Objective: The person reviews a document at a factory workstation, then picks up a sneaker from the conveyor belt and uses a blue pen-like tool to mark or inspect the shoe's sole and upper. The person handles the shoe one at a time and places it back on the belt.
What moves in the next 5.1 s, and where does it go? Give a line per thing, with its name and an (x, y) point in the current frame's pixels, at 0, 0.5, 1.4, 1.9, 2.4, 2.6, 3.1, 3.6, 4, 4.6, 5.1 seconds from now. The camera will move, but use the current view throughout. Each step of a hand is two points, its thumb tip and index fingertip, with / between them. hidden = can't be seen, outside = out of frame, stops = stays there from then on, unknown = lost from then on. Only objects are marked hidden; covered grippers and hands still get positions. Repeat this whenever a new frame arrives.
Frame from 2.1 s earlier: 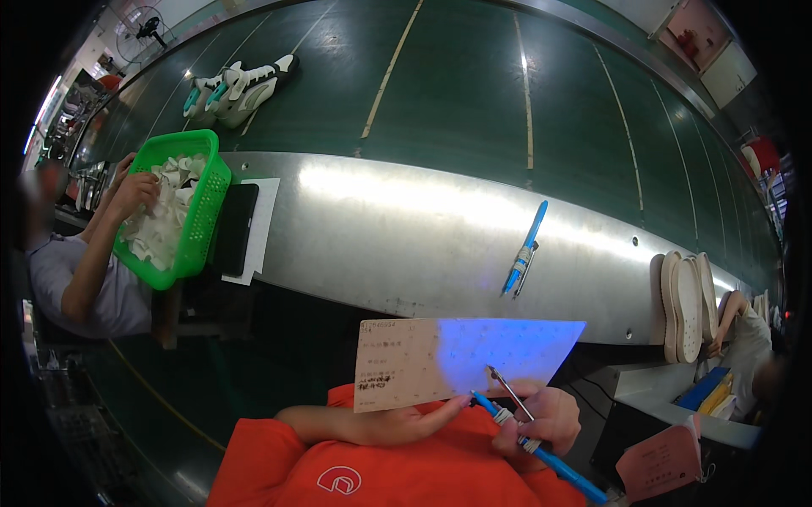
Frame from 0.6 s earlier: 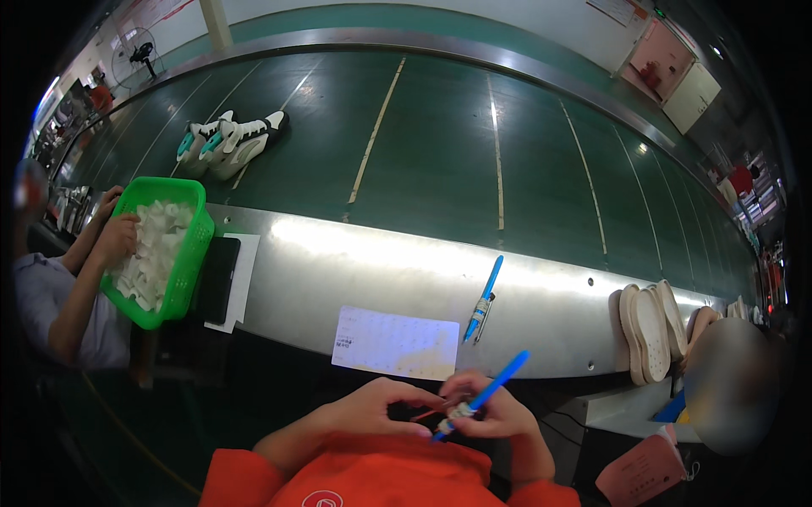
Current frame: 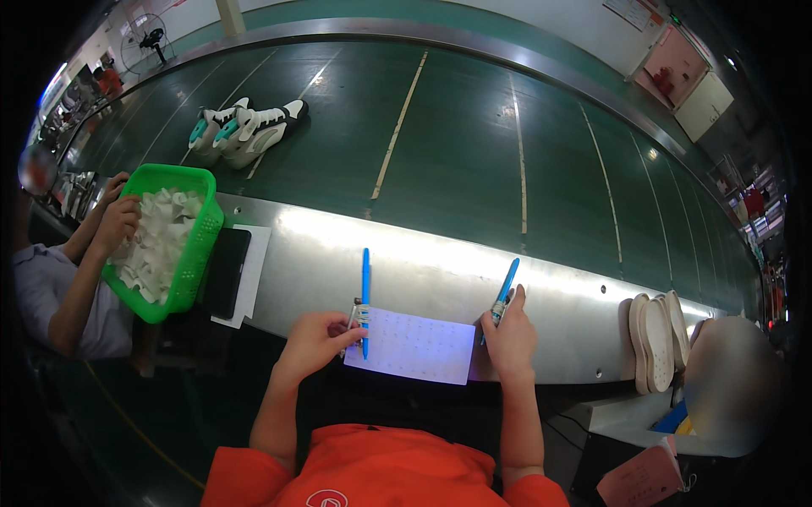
printed paper card: (410, 346) (410, 346) (410, 346) (413, 352) (439, 353) (447, 365) (447, 350) (423, 406) (417, 404) (393, 407) (359, 412)
blue pen with metal compass: (365, 304) (374, 309) (402, 316) stops
blue pen with metal compass: (500, 302) (502, 334) (488, 381) (491, 351) (547, 389) (569, 398) (572, 399) (561, 456) (505, 457) (485, 456) (478, 458)
left hand: (360, 333)/(356, 332) (382, 343)/(370, 315) (407, 403)/(420, 412) (431, 375)/(445, 390) (443, 372)/(466, 382) (445, 385)/(471, 400) (440, 378)/(452, 387) (446, 438)/(459, 437) (430, 428)/(448, 431) (421, 441)/(423, 424) (414, 440)/(418, 417)
right hand: (489, 313)/(524, 287) (496, 349)/(497, 317) (460, 383)/(453, 384) (462, 344)/(469, 340) (527, 380)/(538, 374) (563, 393)/(568, 386) (564, 391)/(569, 386) (539, 447)/(563, 438) (474, 445)/(502, 434) (452, 444)/(481, 435) (451, 446)/(479, 435)

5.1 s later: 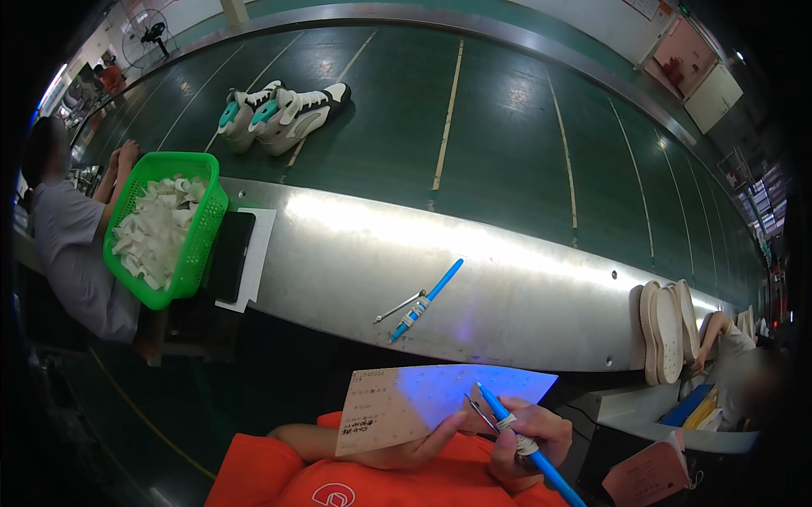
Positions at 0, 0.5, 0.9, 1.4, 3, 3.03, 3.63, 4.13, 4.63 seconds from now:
printed paper card: (438, 402) (447, 405) (444, 404) (434, 405) (424, 395) (424, 395) (424, 399) (422, 405) (439, 347)
blue pen with metal compass: (524, 444) (538, 439) (532, 443) (528, 442) (516, 444) (516, 444) (516, 442) (518, 438) (525, 399)
left hand: (449, 429)/(454, 405) (464, 424)/(467, 411) (460, 424)/(464, 407) (453, 422)/(458, 403) (446, 422)/(447, 409) (444, 422)/(447, 410) (447, 421)/(450, 409) (442, 420)/(450, 408) (437, 358)/(454, 384)
right hand: (493, 433)/(520, 420) (511, 431)/(528, 415) (503, 428)/(518, 417) (499, 425)/(496, 415) (485, 430)/(492, 420) (485, 429)/(492, 420) (488, 426)/(494, 417) (490, 424)/(496, 415) (495, 391)/(511, 373)

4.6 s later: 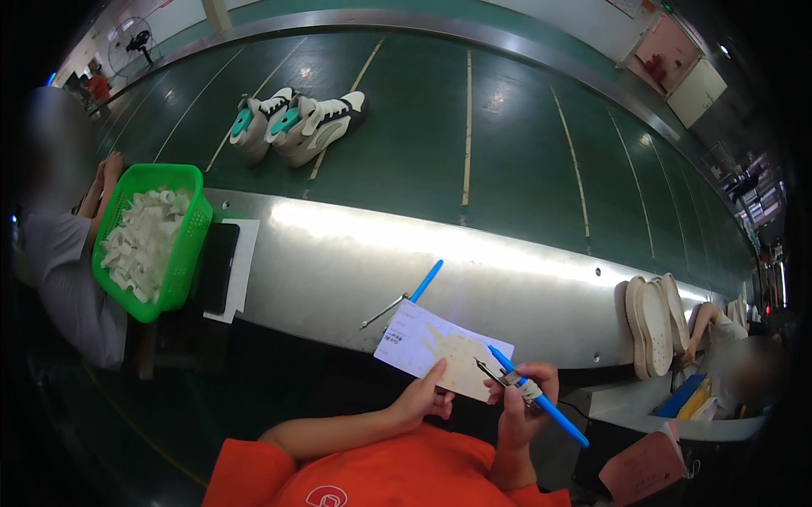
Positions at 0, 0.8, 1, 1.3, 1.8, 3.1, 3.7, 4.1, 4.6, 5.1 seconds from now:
printed paper card: (444, 351) (424, 342) stops
blue pen with metal compass: (535, 394) (503, 409) (484, 402) (475, 399) (454, 400) (454, 409) (442, 417) (444, 422) (436, 423) (436, 418)
left hand: (441, 362)/(459, 387) (434, 424)/(435, 401) (433, 436)/(427, 429) (428, 435)/(416, 431) (420, 440)/(416, 440) (409, 438)/(404, 443) (404, 448)/(403, 452) (401, 450)/(397, 459) (393, 449)/(384, 465) (390, 445)/(387, 451)
right hand: (508, 389)/(520, 371) (457, 422)/(464, 418) (443, 427)/(451, 424) (439, 426)/(442, 423) (418, 421)/(422, 429) (407, 424)/(417, 435) (404, 445)/(413, 443) (403, 454)/(416, 448) (400, 458)/(413, 453) (391, 444)/(407, 429)

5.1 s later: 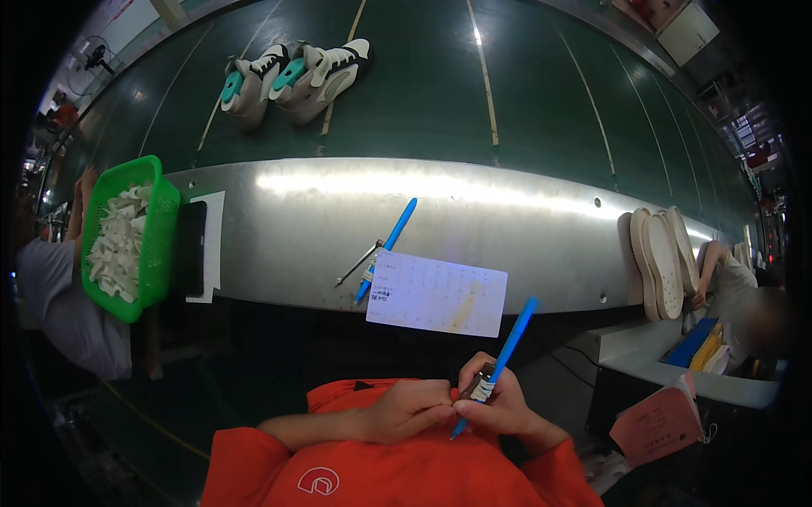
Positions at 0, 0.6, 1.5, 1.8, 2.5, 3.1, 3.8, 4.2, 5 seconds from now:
printed paper card: (438, 294) (438, 294) (438, 294) (426, 293) (407, 345) (398, 359) (391, 367) (388, 370) (192, 283)
blue pen with metal compass: (492, 374) (479, 362) (520, 369) (526, 362) (520, 414) (488, 431) (476, 429) (477, 427) outside
left hand: (450, 410)/(446, 416) (443, 405)/(440, 414) (417, 391)/(423, 403) (424, 328)/(432, 356) (390, 372)/(407, 354) (381, 392)/(392, 387) (378, 398)/(379, 381) (375, 398)/(378, 380) (175, 278)/(164, 258)
right hand: (453, 409)/(465, 390) (451, 390)/(434, 359) (485, 389)/(489, 367) (491, 371)/(504, 348) (487, 405)/(502, 384) (451, 406)/(468, 395) (441, 405)/(456, 394) (444, 401)/(453, 392) outside

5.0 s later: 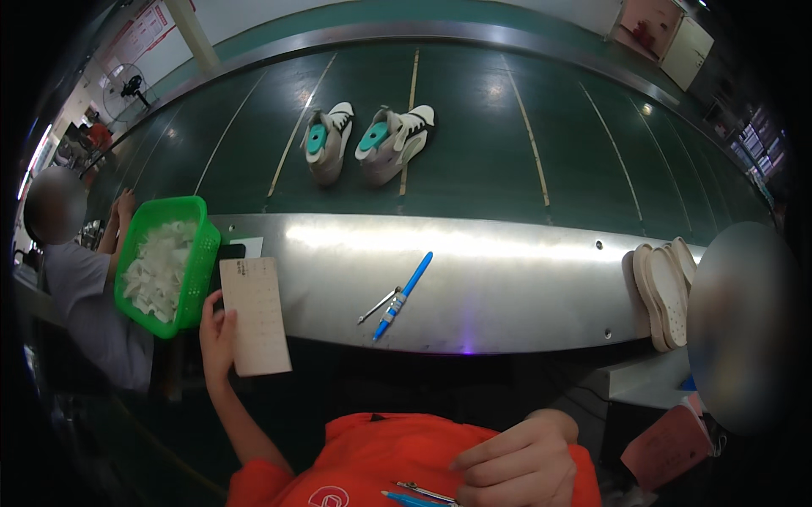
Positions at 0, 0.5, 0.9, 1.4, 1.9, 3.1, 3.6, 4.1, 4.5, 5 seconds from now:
printed paper card: (255, 316) (241, 273) (223, 292) (215, 281) stops
blue pen with metal compass: (401, 298) (401, 298) (401, 298) (394, 299) (454, 321) (512, 331) (516, 334) (531, 346) (559, 353) (543, 403)
blue pen with metal compass: (434, 502) outside (594, 501) (510, 411) (466, 342) (512, 343) (515, 346) (524, 362) (552, 364) (519, 411)
white and black sneaker with teal last: (395, 144) (395, 144) (395, 144) (395, 144) (395, 144) (401, 136) (392, 249) (398, 251) (357, 328) (354, 346)
left hand: (236, 310)/(224, 290) (223, 275)/(218, 257) (246, 277)/(236, 261) (391, 321)/(375, 308) (430, 344)/(431, 333) (398, 166)/(373, 133) (389, 307)/(358, 252) (421, 189)/(407, 185) (431, 273)/(420, 233) (455, 342)/(442, 290)
right hand: outside outside outside (463, 415)/(480, 405) (445, 337)/(447, 321) (491, 327)/(491, 318) (497, 327)/(499, 318) (512, 339)/(516, 329) (552, 342)/(558, 331) (570, 471)/(564, 400)

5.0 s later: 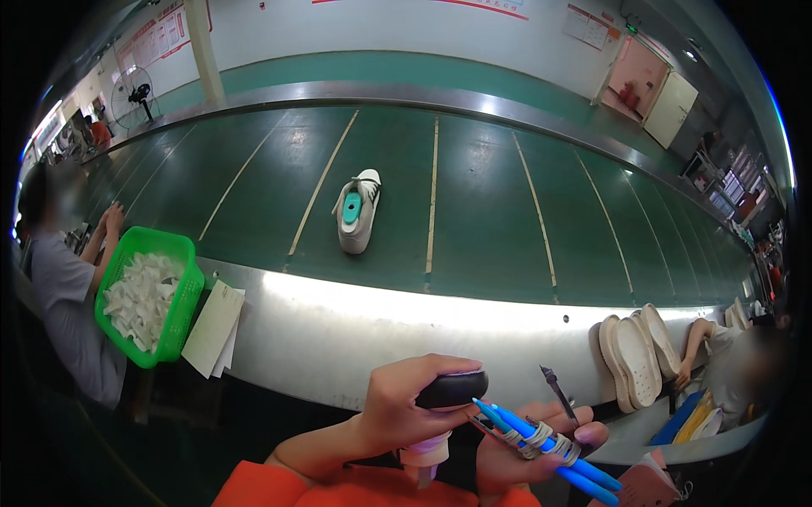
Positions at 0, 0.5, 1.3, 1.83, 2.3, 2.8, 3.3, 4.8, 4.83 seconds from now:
blue pen with metal compass: (553, 445) (540, 448) (571, 415) (593, 425) (565, 408) (559, 405) (553, 406) (560, 433) (562, 439)
blue pen with metal compass: (540, 450) (531, 453) (566, 436) (583, 436) (559, 420) (554, 417) (549, 419) (553, 447) (556, 451)
white and black sneaker with teal last: (438, 412) (433, 408) (439, 410) (444, 406) (435, 412) (437, 396) (417, 358) (350, 445) (349, 448)
left hand: (478, 406)/(474, 365) (476, 408)/(474, 368) (481, 412)/(483, 379) (481, 413)/(474, 385) (464, 451)/(453, 417) (479, 417)/(456, 389) (443, 306)/(414, 279) (408, 478)/(411, 404) (410, 479)/(416, 404)
right hand: (586, 484)/(573, 438) (546, 453)/(569, 430) (572, 402)/(589, 389) (601, 417)/(603, 406) (563, 405)/(562, 395) (558, 399)/(557, 392) (548, 404)/(549, 393) (565, 434)/(547, 427) (569, 441)/(550, 430)

